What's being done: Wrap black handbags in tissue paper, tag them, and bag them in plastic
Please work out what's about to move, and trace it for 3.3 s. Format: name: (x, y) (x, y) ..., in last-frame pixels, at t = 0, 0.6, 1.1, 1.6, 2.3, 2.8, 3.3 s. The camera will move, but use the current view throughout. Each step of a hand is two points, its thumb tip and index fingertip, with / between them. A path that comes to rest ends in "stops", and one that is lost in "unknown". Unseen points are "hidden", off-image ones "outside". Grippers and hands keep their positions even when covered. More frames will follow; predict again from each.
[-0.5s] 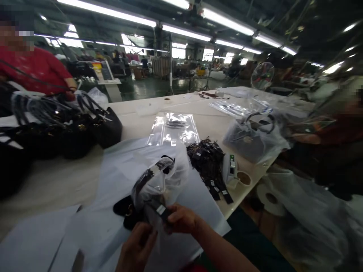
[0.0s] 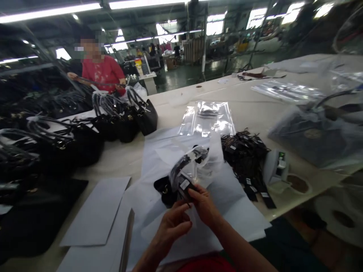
black handbag: (177, 181) (177, 181) (177, 181) (177, 181) (179, 180) (186, 158) (178, 175)
black hang tag: (186, 186) (180, 185) (181, 186) (180, 197) hidden hidden hidden
white tissue paper sheet: (199, 166) (199, 166) (199, 166) (199, 166) (198, 167) (179, 144) (179, 172)
left hand: (189, 225)/(190, 210) (183, 210)/(184, 197) (180, 201)/(185, 198) (177, 214)/(184, 212) (174, 195)/(169, 178) (189, 201)/(188, 202) (171, 218)/(174, 217)
right hand: (186, 192)/(186, 190) (185, 197)/(181, 203) (182, 203)/(188, 203) (183, 186)/(188, 188) (191, 204)/(191, 207) unknown

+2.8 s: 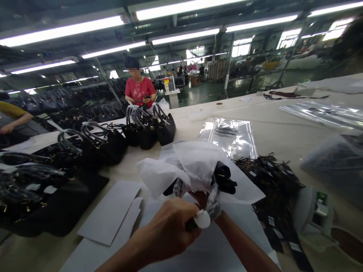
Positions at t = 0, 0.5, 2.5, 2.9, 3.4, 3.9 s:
black handbag: (199, 181) (188, 193) (192, 196) (195, 155) stops
white tissue paper sheet: (193, 165) (190, 190) (199, 189) (186, 179) stops
white cardboard sheet: (111, 212) (111, 212) (111, 212) (111, 208) (101, 206) (135, 165)
left hand: (196, 229)/(194, 230) (175, 240)/(179, 240) (166, 211)/(158, 197) (124, 227)/(116, 221) (113, 229)/(103, 220) (127, 198)/(130, 185)

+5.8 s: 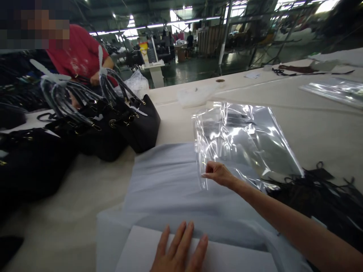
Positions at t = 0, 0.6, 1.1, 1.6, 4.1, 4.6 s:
white cardboard sheet: (196, 255) (181, 258) (181, 258) (181, 258) (181, 258) hidden
clear plastic bag: (241, 144) (204, 142) (199, 148) (200, 152) (196, 181) hidden
left hand: (191, 263)/(203, 244) (168, 165)/(172, 169) (177, 175)/(168, 175) (193, 181)/(187, 175) (131, 230)/(128, 228) unknown
right hand: (202, 176)/(209, 174) (207, 171)/(207, 173) (203, 184)/(209, 183) (200, 174)/(202, 178) (278, 253)/(278, 244) unknown

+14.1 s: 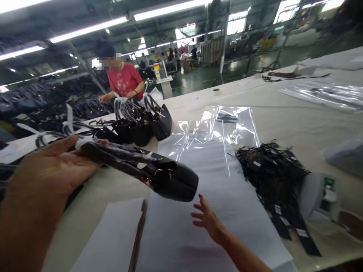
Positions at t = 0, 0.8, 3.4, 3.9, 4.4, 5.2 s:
black handbag: (167, 178) (222, 183) hidden hidden (198, 171) (198, 171)
white tissue paper sheet: (210, 212) (210, 212) (210, 212) (210, 212) (217, 217) (207, 226)
left hand: (88, 141)/(100, 142) (186, 160)/(187, 150) unknown
right hand: (201, 196)/(196, 195) (236, 183)/(228, 173) (280, 237)/(275, 232) (362, 240)/(357, 225) outside/(296, 262) (265, 223)/(276, 230)

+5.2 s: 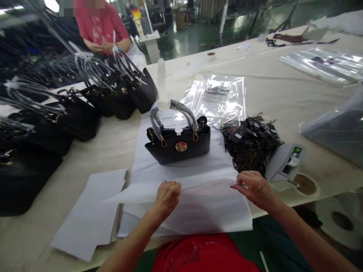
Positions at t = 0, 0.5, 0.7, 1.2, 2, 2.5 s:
white tissue paper sheet: (181, 189) (179, 191) (178, 195) (174, 188) (167, 189) (180, 183)
left hand: (176, 192)/(178, 196) (197, 201)/(194, 206) (196, 199)/(194, 203) (196, 186)/(195, 191) (192, 144)/(193, 147) (169, 148)/(169, 154)
right hand: (231, 184)/(240, 189) (233, 212)/(237, 203) (229, 208)/(220, 192) (209, 206)/(194, 201) (199, 170)/(194, 158) (176, 124)/(184, 98)

